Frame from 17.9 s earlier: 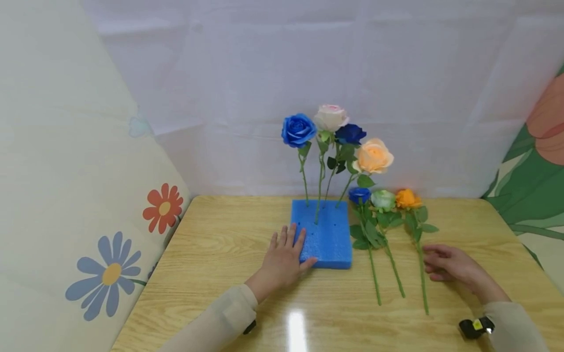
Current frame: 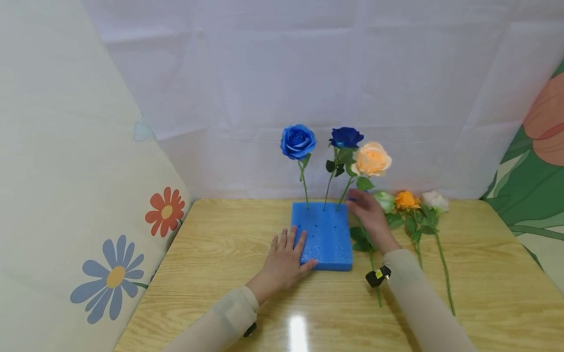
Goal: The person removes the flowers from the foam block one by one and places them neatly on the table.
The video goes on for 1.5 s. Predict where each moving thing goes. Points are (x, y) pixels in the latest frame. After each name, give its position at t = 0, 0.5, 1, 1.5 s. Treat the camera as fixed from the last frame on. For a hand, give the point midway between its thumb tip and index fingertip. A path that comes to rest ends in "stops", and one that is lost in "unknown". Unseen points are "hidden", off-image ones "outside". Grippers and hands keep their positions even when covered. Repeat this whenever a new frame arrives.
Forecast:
peach rose: (363, 171) (363, 171) (365, 168) (370, 161)

